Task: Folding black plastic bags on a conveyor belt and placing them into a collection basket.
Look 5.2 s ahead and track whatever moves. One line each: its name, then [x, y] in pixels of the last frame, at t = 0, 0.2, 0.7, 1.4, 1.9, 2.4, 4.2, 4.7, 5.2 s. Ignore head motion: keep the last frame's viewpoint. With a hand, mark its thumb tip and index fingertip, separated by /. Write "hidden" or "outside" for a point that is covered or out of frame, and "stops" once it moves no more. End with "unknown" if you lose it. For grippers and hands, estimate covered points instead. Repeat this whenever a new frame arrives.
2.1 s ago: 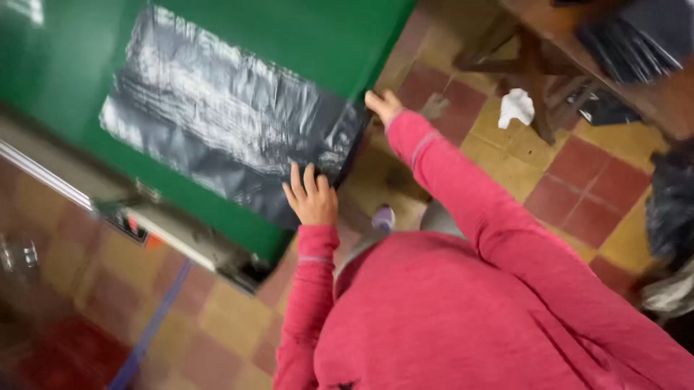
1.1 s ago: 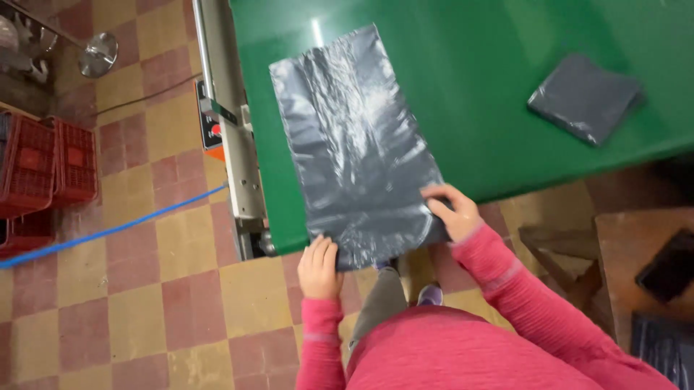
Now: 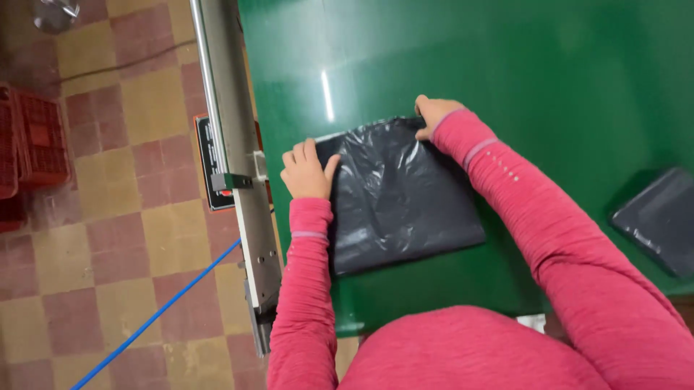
black plastic bag: [399, 197] [395, 192] [388, 234] [428, 218] [431, 225] [679, 242] [504, 340] outside outside
left hand: [337, 159]/[318, 150] [363, 185]/[369, 180] [328, 251]/[320, 227] [395, 200]/[403, 231] [419, 209]/[401, 201] [659, 216]/[638, 202] [249, 207]/[226, 216] unknown
right hand: [418, 137]/[422, 112] [414, 133]/[411, 121] [453, 241]/[448, 236] [427, 258]/[427, 253] [445, 232]/[437, 235] outside [539, 354]/[541, 332] outside outside

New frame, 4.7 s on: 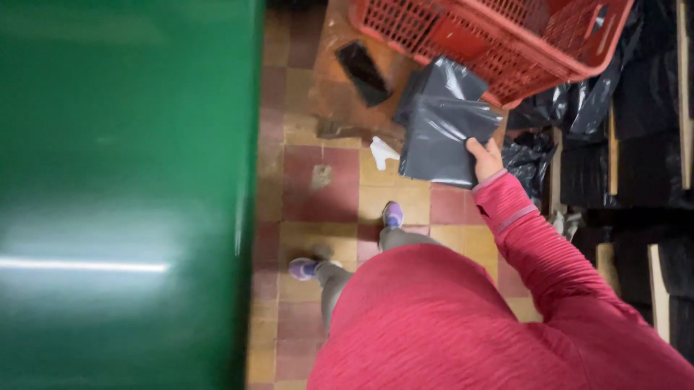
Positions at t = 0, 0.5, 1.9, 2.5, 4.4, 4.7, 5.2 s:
black plastic bag: [445, 141] [460, 89] outside outside hidden hidden hidden
stack of folded black bags: [442, 85] [451, 97] outside outside outside hidden hidden
right hand: [465, 139]/[463, 126] [472, 91]/[473, 84] outside outside unknown

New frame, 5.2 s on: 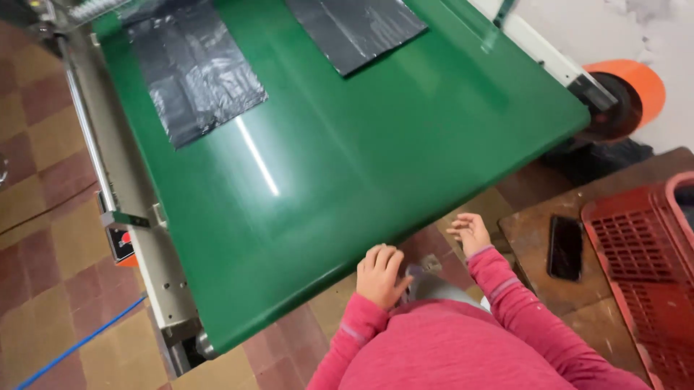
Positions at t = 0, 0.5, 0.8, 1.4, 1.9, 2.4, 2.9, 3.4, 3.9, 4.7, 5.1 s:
black plastic bag: [356, 24] [356, 24] [448, 65] [431, 64] [412, 94] [409, 79] [421, 81] [436, 123] [443, 117] stops
black plastic bag: [195, 67] [195, 67] [195, 67] [195, 67] [195, 67] [195, 67] [195, 67] [195, 67] [195, 67] [225, 201] [251, 194]
left hand: [410, 278]/[402, 254] [445, 214]/[438, 174] [457, 187]/[458, 178] [374, 94]/[372, 95] [344, 76]/[335, 76] [353, 97]/[382, 91] [403, 138]/[385, 114] [408, 110]/[413, 126] [369, 164]/[350, 152] [280, 282]/[265, 268] [249, 265]/[243, 256]
right hand: [461, 230]/[461, 218] [489, 213]/[489, 202] [535, 185]/[560, 164] [474, 59]/[471, 56] [413, 55]/[414, 42] [430, 49]/[427, 40] [447, 111]/[438, 99] [451, 153]/[448, 156] [438, 158]/[437, 145] [315, 230]/[315, 225] [347, 196]/[344, 190]

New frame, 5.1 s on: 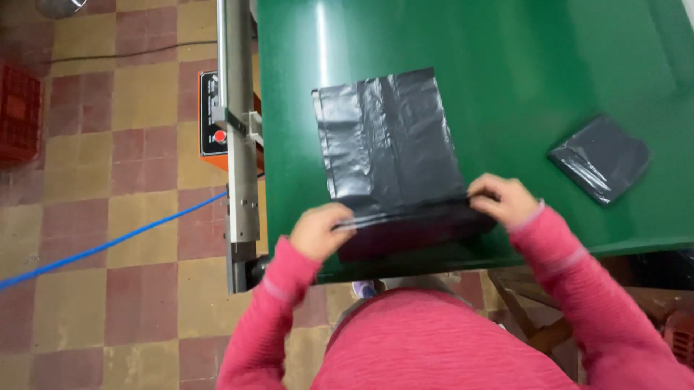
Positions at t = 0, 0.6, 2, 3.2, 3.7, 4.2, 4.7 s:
black plastic bag: [396, 163] [394, 136] [432, 184] [493, 189] [624, 160] [667, 186] [647, 384]
left hand: [351, 228]/[348, 216] [352, 98]/[338, 78] [413, 164]/[401, 157] [469, 176]/[462, 166] [606, 136]/[591, 117] [634, 161]/[630, 143] [628, 293]/[636, 282]
right hand: [472, 202]/[470, 193] [409, 82]/[412, 66] [435, 208]/[434, 195] [511, 208]/[529, 196] [633, 163]/[681, 154] [673, 174]/outside outside

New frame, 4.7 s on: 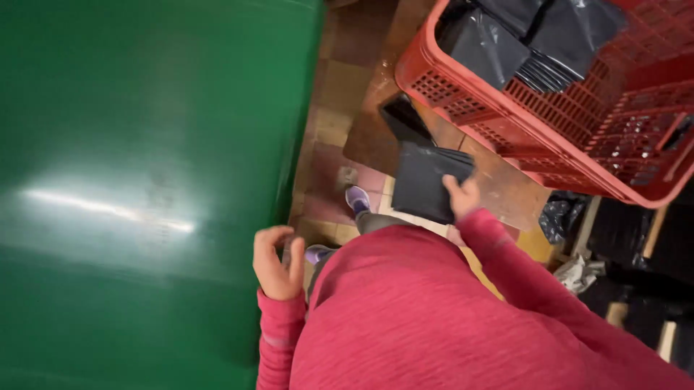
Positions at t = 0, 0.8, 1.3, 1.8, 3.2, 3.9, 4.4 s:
black plastic bag: [429, 182] [452, 175] stops
black plastic bag: hidden outside outside [95, 179] [133, 178] [201, 151] [204, 127]
left hand: [300, 240]/[289, 232] [269, 326]/[241, 321] [252, 268]/[224, 249] [141, 235]/[134, 229] [124, 243]/[113, 235] [146, 169]/[175, 173] [157, 279]/[133, 289]
right hand: [446, 178]/[447, 171] [317, 189]/[315, 175] [316, 190]/[303, 176] [277, 97]/[269, 80] [199, 133]/[184, 136] [231, 153]/[224, 153] [262, 177]/[262, 171]

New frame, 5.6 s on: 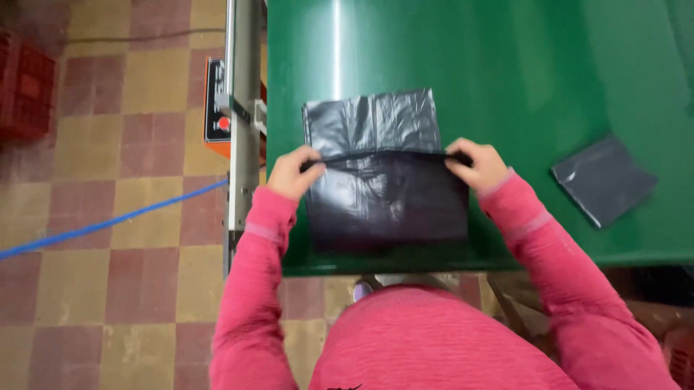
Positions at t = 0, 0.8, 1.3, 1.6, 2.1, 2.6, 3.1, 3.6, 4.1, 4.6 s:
black plastic bag: [382, 173] [376, 161] [370, 188] [391, 194] [410, 191] [591, 182] [579, 174] [591, 180] outside outside
left hand: [323, 170]/[318, 163] [336, 144]/[356, 142] [327, 219]/[308, 190] [358, 234]/[353, 231] [401, 172]/[384, 164] [594, 165]/[583, 156] [596, 162]/[590, 142] [608, 177]/[615, 157] outside [626, 336]/[643, 329]
right hand: [449, 166]/[451, 156] [408, 115]/[404, 102] [414, 212]/[408, 196] [369, 248]/[361, 228] [425, 209]/[422, 205] [628, 202]/[665, 203] [625, 188]/[669, 181] [676, 213]/outside outside outside

